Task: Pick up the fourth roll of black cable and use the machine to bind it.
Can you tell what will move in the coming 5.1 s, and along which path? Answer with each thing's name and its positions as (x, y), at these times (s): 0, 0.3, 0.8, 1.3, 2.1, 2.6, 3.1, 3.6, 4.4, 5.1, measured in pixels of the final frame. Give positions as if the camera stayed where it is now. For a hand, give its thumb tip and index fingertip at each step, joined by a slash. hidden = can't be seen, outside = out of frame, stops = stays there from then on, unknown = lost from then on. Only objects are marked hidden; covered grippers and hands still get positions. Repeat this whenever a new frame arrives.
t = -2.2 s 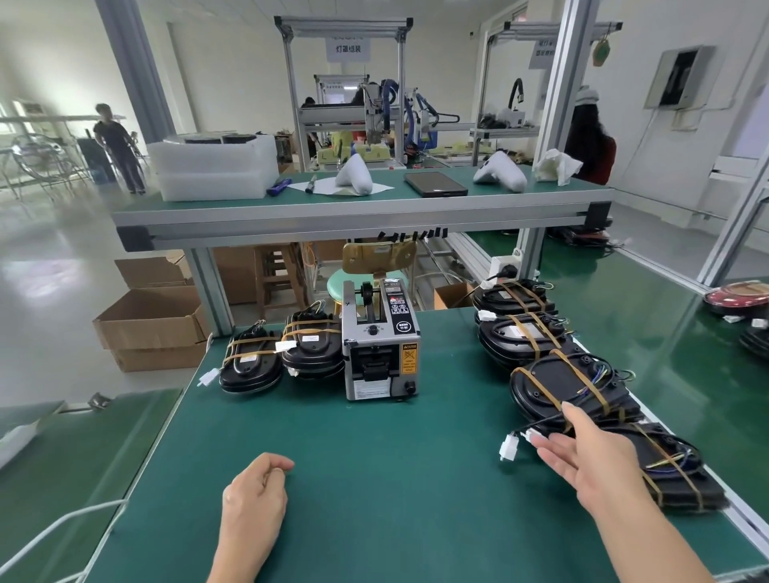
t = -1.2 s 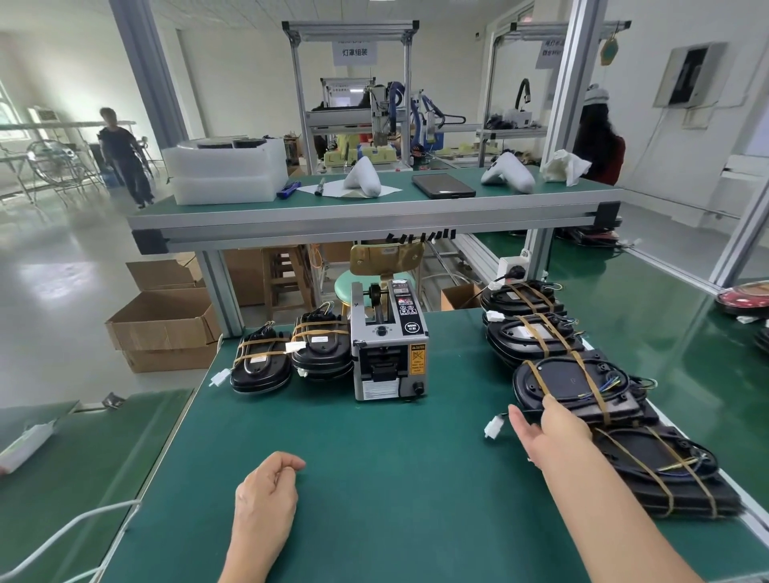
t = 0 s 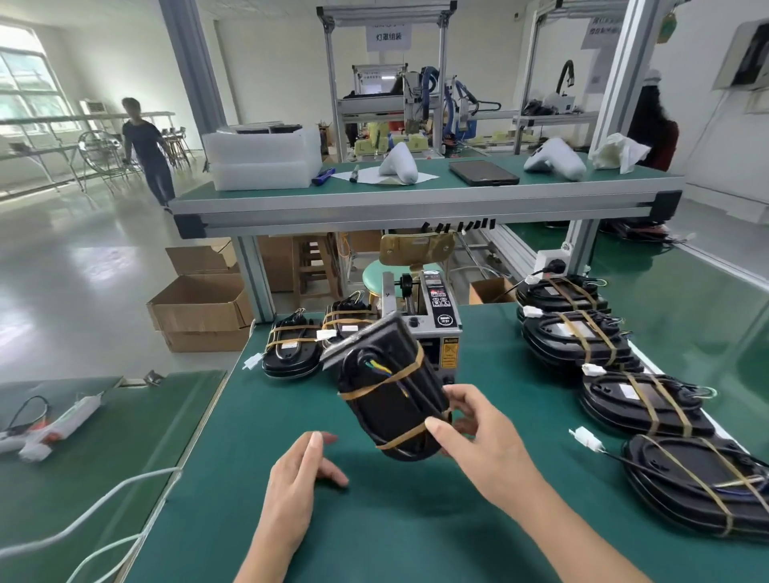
black cable bundle with tan bands and white plug: (392, 392) (401, 420) (398, 433) (404, 430) (405, 430) (404, 431) (391, 436) (396, 435) stops
left hand: (314, 434)/(339, 439) (320, 434)/(330, 407) (344, 452)/(350, 425) (345, 446)/(353, 433) (349, 448)/(353, 438) (349, 446)/(352, 441) (350, 446)/(352, 439) (349, 447)/(352, 441) stops
right hand: (430, 424)/(435, 399) (447, 428)/(437, 393) (444, 427)/(424, 391) (427, 360)/(420, 371) (425, 355)/(426, 358) (423, 355)/(426, 358) (366, 386)/(377, 402) (347, 403)/(370, 412) (356, 401)/(368, 412) (373, 392)/(373, 388)

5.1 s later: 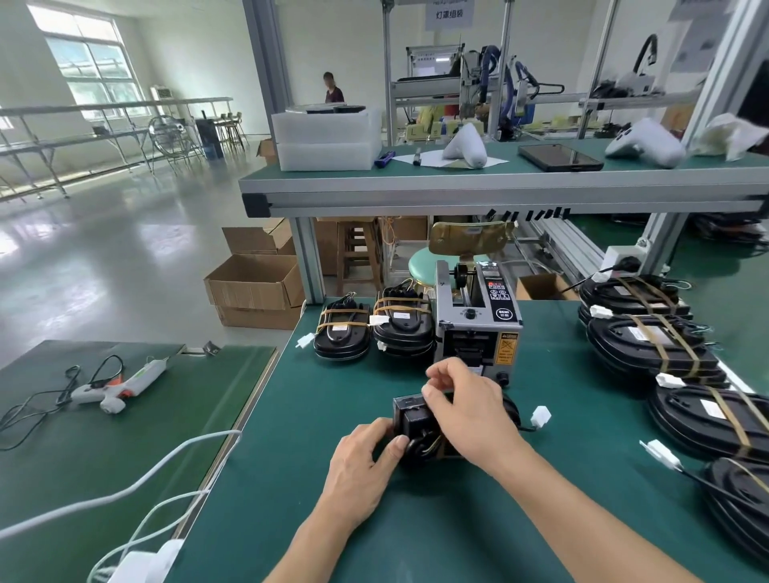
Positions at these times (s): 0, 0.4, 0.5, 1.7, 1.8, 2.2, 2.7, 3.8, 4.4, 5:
right hand: (428, 381)/(427, 378) (493, 362)/(480, 370) (495, 360)/(486, 368) (471, 350)/(483, 348) (470, 351)/(482, 350) (467, 366)/(469, 365) (485, 378)/(488, 385) (487, 389)/(492, 408) (480, 384)/(492, 382) (488, 383)/(478, 395)

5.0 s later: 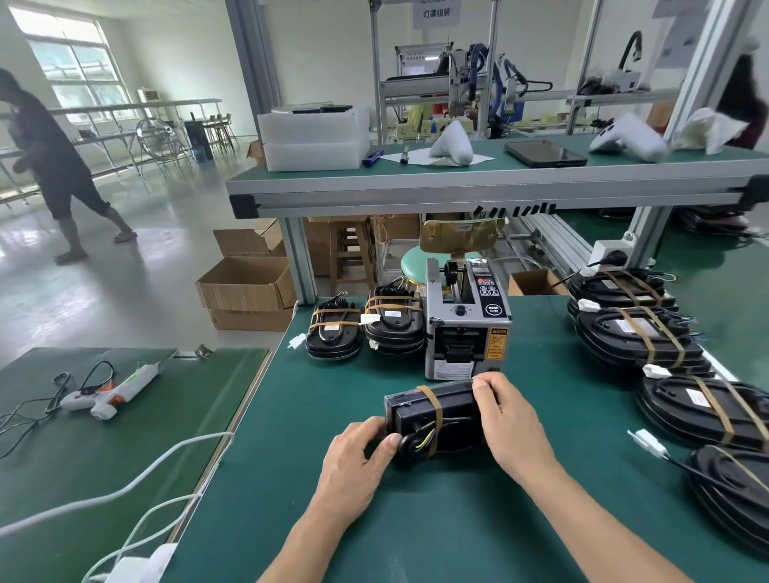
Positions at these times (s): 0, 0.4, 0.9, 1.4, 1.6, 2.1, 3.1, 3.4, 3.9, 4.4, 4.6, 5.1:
black cable bundle with tan bands and white plug: (440, 420) (434, 416) (411, 413) (402, 408) (402, 407) (396, 409) (397, 411) (396, 410) (397, 411) (397, 410) (396, 411) (389, 411)
left hand: (394, 432)/(393, 434) (386, 421)/(383, 446) (380, 422)/(370, 382) (383, 440)/(380, 416) (380, 437)/(374, 424) (389, 429)/(379, 414) (390, 430)/(377, 414) (391, 429)/(377, 414) (390, 429)/(375, 417) (390, 429)/(376, 421) stops
right hand: (479, 378)/(469, 390) (462, 377)/(464, 382) (393, 367)/(413, 362) (360, 393)/(365, 373) (341, 404)/(358, 378) (484, 364)/(473, 364) (467, 343)/(470, 345) (465, 343)/(471, 346) (435, 341)/(436, 352) (411, 353)/(413, 362) (411, 349)/(410, 346) (354, 373)/(389, 353)

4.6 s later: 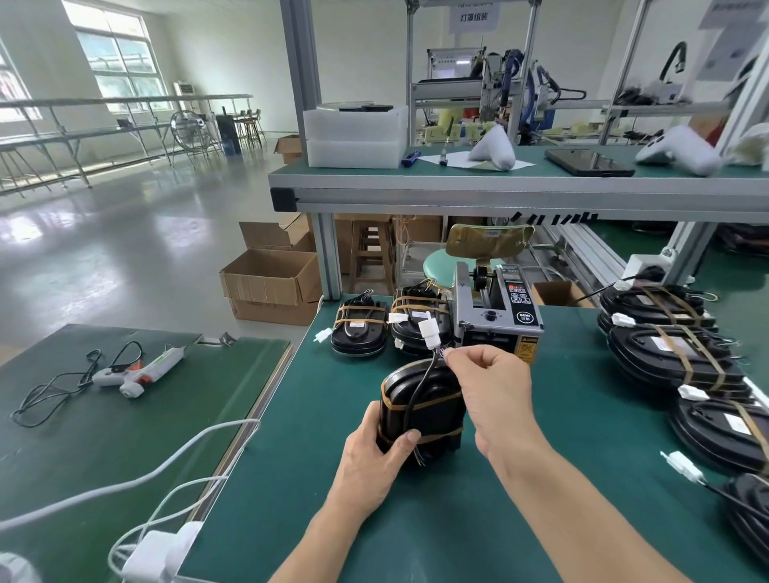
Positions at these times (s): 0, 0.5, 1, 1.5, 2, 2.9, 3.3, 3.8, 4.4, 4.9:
black cable bundle with tan bands and white plug: (422, 411) (417, 410) (419, 411) (419, 410) (418, 411) (416, 412) (417, 412) (420, 412) (427, 405) (465, 427)
left hand: (415, 429)/(400, 420) (416, 431)/(399, 422) (408, 424)/(400, 421) (408, 425)/(399, 426) (408, 426)/(399, 423) (410, 426)/(399, 426) (411, 429)/(399, 428) (408, 429)/(398, 426) (418, 430)/(403, 392) (412, 451)/(415, 437)
right hand: (444, 351)/(444, 348) (388, 370)/(423, 353) (441, 357)/(436, 364) (434, 359)/(428, 362) (431, 359)/(424, 369) (429, 355)/(427, 372) (440, 358)/(442, 357) (458, 356)/(446, 347) (416, 349)/(423, 362) (384, 431)/(410, 418)

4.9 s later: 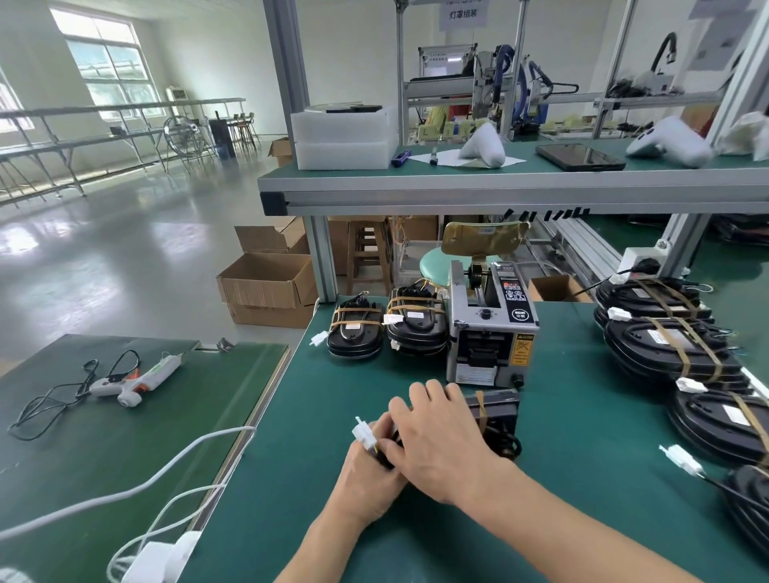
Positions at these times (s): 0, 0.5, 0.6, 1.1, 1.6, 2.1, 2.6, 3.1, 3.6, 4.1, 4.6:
black cable bundle with tan bands and white plug: (463, 428) (452, 436) (452, 432) (452, 431) (452, 430) (452, 430) (445, 434) (446, 435) (444, 434) (449, 430) (451, 429)
left hand: (410, 453)/(413, 439) (426, 448)/(421, 426) (426, 445)/(422, 424) (425, 443)/(419, 421) (427, 441)/(419, 423) (426, 442)/(419, 424) (426, 445)/(417, 427) (425, 444)/(415, 431) (424, 444)/(416, 427) (426, 441)/(421, 420) (424, 441)/(421, 421)
right hand: (381, 434)/(407, 420) (450, 340)/(452, 361) (487, 340)/(480, 351) (489, 351)/(488, 355) (490, 353)/(489, 355) (498, 344)/(488, 352) (423, 394)/(436, 406) (415, 395)/(436, 404) (420, 385)/(438, 394) (473, 349)/(472, 363) (491, 350)/(492, 351)

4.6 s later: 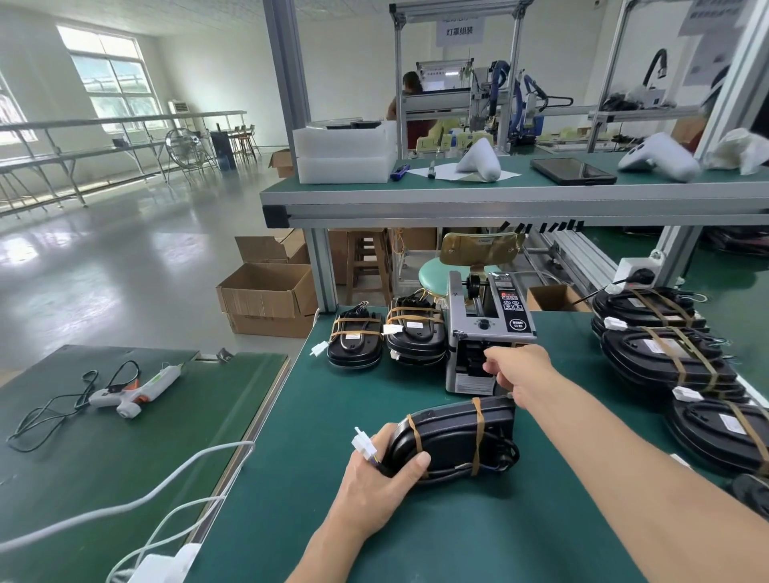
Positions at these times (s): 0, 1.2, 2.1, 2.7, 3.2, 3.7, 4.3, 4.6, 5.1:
black cable bundle with tan bands and white plug: (451, 439) (449, 439) (450, 439) (451, 439) (473, 420) (452, 425) stops
left hand: (424, 451)/(420, 431) (422, 450)/(417, 431) (425, 449)/(420, 427) (427, 456)/(421, 428) (428, 453)/(403, 410) (433, 462)/(420, 457) (431, 463)/(431, 443) stops
right hand: (490, 360)/(491, 361) (495, 388)/(511, 407) (505, 397)/(505, 398) (487, 402)/(484, 402) (458, 371)/(462, 353) (383, 397)/(395, 377) (502, 353)/(492, 358) (493, 366)/(490, 368) (483, 359)/(490, 361)

